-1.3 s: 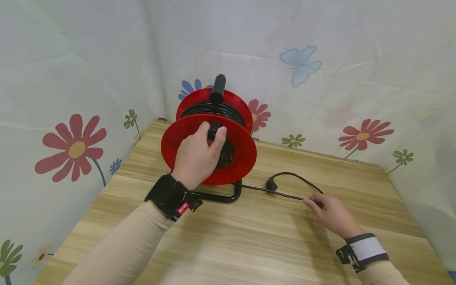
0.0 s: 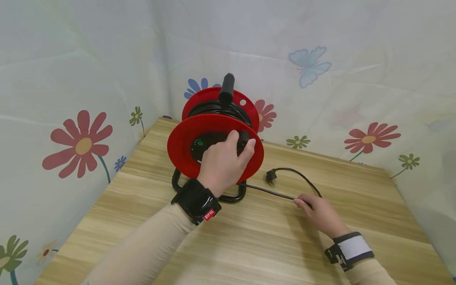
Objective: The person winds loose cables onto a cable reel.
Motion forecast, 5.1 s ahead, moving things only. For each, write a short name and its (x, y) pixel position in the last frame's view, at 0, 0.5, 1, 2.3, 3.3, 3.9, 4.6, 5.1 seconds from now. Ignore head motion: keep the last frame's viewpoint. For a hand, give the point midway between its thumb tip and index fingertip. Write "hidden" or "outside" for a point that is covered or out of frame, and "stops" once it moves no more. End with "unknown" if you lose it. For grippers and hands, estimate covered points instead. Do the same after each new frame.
black power cable with plug: (288, 196) (284, 196) (287, 197) (294, 179) (294, 181) (286, 198) (296, 200) (299, 201)
left hand: (248, 147) (255, 154) (259, 163) (248, 191) (243, 193) (235, 194) (232, 196) (226, 196)
right hand: (295, 201) (287, 200) (280, 199) (262, 197) (271, 200) (299, 204) (324, 211) (326, 210)

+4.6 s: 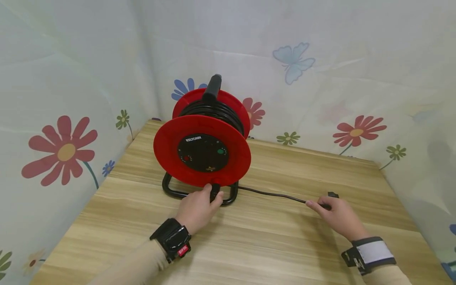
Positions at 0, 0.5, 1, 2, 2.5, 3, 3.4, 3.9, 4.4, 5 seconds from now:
black power cable with plug: (286, 196) (289, 197) (287, 194) (285, 191) (285, 190) (287, 190) (285, 191) (280, 190) (276, 189) (270, 189)
left hand: (221, 195) (216, 195) (211, 196) (203, 196) (200, 195) (195, 194) (191, 193) (181, 186) (173, 182) (164, 173)
right hand: (313, 206) (315, 204) (317, 201) (320, 197) (321, 197) (325, 198) (322, 199) (311, 198) (303, 197) (289, 195)

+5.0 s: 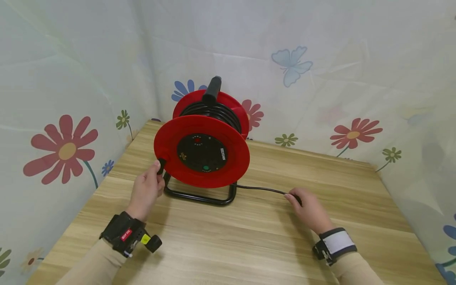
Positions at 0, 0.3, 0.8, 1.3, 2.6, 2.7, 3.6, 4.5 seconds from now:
black power cable with plug: (268, 189) (264, 190) (259, 189) (253, 190) (242, 190) (240, 189) (235, 189) (230, 187)
left hand: (164, 172) (163, 166) (163, 156) (171, 146) (199, 137) (202, 137) (215, 140) (233, 149)
right hand: (287, 195) (281, 196) (272, 195) (261, 194) (238, 193) (236, 193) (232, 189) (220, 180)

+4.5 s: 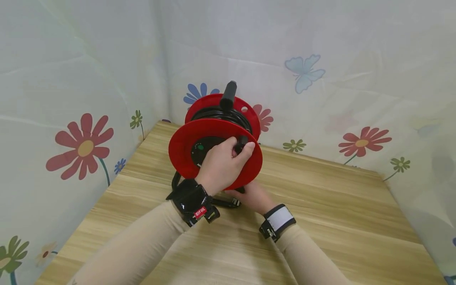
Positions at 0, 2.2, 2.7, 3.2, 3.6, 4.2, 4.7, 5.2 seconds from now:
black power cable with plug: (240, 190) hidden (164, 154) hidden hidden hidden hidden hidden
left hand: (248, 152) (259, 183) (253, 191) (247, 195) (240, 197) (235, 198) (227, 200) (219, 199)
right hand: (230, 182) (245, 189) (243, 185) stops

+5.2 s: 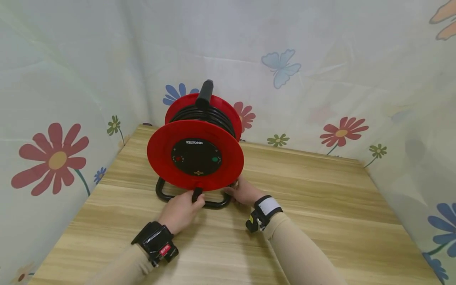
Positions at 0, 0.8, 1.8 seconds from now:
black power cable with plug: hidden (161, 124) (177, 114)
left hand: (204, 200) (189, 197) (170, 188)

